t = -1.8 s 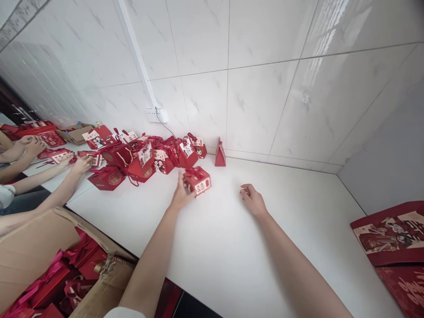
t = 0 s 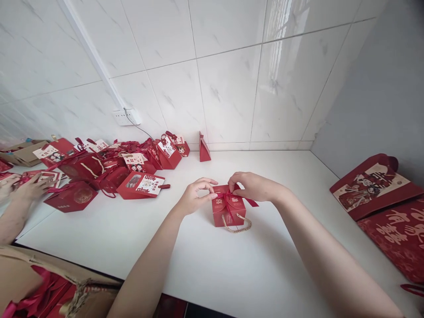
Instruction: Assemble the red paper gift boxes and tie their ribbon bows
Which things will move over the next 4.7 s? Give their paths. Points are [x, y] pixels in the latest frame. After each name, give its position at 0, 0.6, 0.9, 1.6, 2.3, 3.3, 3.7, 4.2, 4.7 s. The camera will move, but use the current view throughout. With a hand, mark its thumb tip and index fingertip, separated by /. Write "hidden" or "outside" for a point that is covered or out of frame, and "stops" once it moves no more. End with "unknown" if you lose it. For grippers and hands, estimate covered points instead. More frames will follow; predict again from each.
small red gift box with ribbon bow and rope handles: [229, 206] [226, 208] [226, 208] [224, 212] [224, 213] [221, 212] [220, 211] [217, 220] [218, 219]
left hand: [216, 195]/[213, 197] [212, 184]/[219, 186] [219, 194]/[212, 202] [221, 197]/[206, 200] [219, 201]/[214, 205] [226, 201]/[209, 202] [227, 202]/[209, 203] [223, 213]/[210, 207] [223, 212]/[220, 210]
right hand: [239, 192]/[234, 195] [238, 194]/[234, 197] [235, 188]/[231, 192] [238, 210]/[240, 219] [243, 189]/[239, 192] [235, 224]/[238, 230] [235, 233]/[244, 233] [229, 192]/[225, 193] [228, 205]/[228, 209]

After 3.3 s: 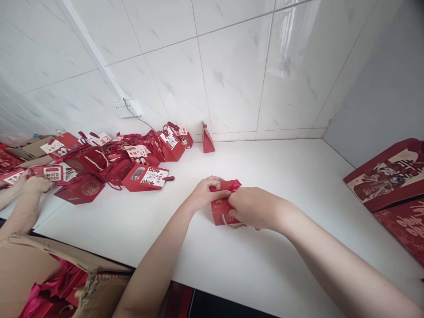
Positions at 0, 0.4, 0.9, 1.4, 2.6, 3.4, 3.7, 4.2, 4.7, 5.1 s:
small red gift box with ribbon bow and rope handles: [227, 203] [226, 202] [223, 211] [223, 210] [222, 211] [220, 207] stops
left hand: [231, 192]/[213, 193] [233, 193]/[214, 194] [229, 204]/[215, 198] [229, 203]/[225, 201] [227, 203]/[225, 198] [209, 189]/[211, 187] [214, 198]/[210, 197] [214, 194]/[209, 199] stops
right hand: [242, 216]/[244, 221] [242, 224]/[251, 225] [235, 182]/[231, 184] [234, 196]/[233, 200] [240, 219]/[255, 222] [238, 180]/[237, 183] [220, 196]/[219, 196] [225, 198]/[223, 199] [226, 193]/[222, 192] [222, 197]/[222, 198]

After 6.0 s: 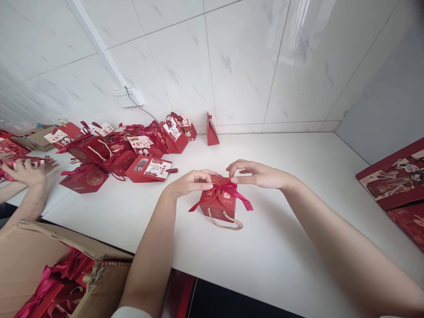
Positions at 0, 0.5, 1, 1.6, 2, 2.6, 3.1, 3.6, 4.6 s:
left hand: [214, 186]/[208, 191] [215, 188]/[207, 193] [211, 189]/[203, 195] [212, 184]/[209, 192] [210, 183]/[212, 189] [213, 185]/[214, 191] [214, 187]/[216, 191] [214, 186]/[218, 193] [223, 193]/[207, 192]
right hand: [234, 181]/[233, 181] [231, 187]/[236, 195] [231, 186]/[239, 194] [222, 191]/[220, 188] [227, 196]/[222, 199] [225, 197]/[214, 194] [227, 197]/[220, 198] [227, 199]/[223, 200] [242, 185]/[251, 191]

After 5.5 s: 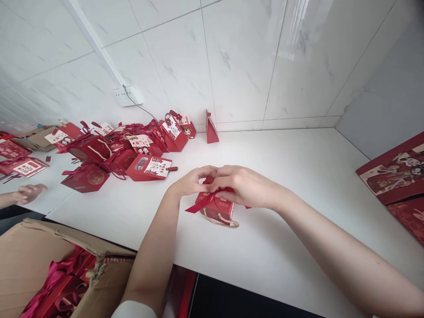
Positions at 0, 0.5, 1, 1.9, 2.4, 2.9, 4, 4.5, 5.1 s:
small red gift box with ribbon bow and rope handles: [216, 200] [216, 200] [216, 200] [215, 197] [226, 172] [226, 161] [226, 164] [229, 159] [226, 170]
left hand: [216, 189]/[221, 182] [212, 191]/[212, 190] [213, 191]/[211, 191] [203, 194]/[211, 176] [213, 171]/[217, 162] unknown
right hand: [219, 193]/[213, 194] [209, 200]/[212, 200] [213, 202]/[209, 206] [231, 202]/[219, 175] [233, 178]/[233, 148] [237, 167]/[237, 159] [239, 165]/[238, 152] [235, 166]/[249, 145] [243, 166]/[234, 161]

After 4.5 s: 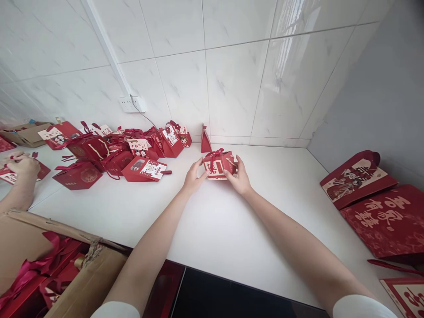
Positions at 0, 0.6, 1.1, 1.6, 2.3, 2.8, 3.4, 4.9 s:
small red gift box with ribbon bow and rope handles: [219, 165] [216, 175] [213, 168] [211, 167] [211, 168] [212, 171] [214, 168] [219, 166]
left hand: [210, 172]/[200, 156] [206, 175]/[204, 162] [190, 170]/[188, 158] [200, 169]/[194, 162] [213, 172]/[193, 161] unknown
right hand: [224, 171]/[237, 155] [231, 172]/[224, 169] [242, 174]/[241, 154] [227, 175]/[227, 168] [218, 182]/[216, 184] [222, 175]/[227, 159] [224, 171]/[225, 160] [226, 173]/[235, 156]

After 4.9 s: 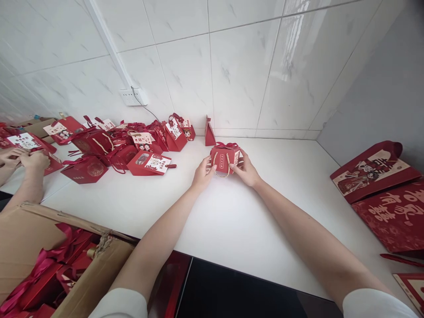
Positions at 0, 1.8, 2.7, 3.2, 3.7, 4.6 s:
small red gift box with ribbon bow and rope handles: [225, 159] [222, 160] [222, 158] [213, 165] [227, 175] [208, 167]
left hand: [217, 166]/[212, 155] [210, 158]/[216, 161] [205, 156]/[215, 163] [193, 155]/[210, 159] [200, 163]/[207, 162] [186, 160]/[188, 154]
right hand: [231, 166]/[241, 149] [237, 164]/[230, 157] [231, 171]/[232, 156] [231, 173]/[223, 164] [238, 167]/[237, 166] [244, 157]/[235, 168]

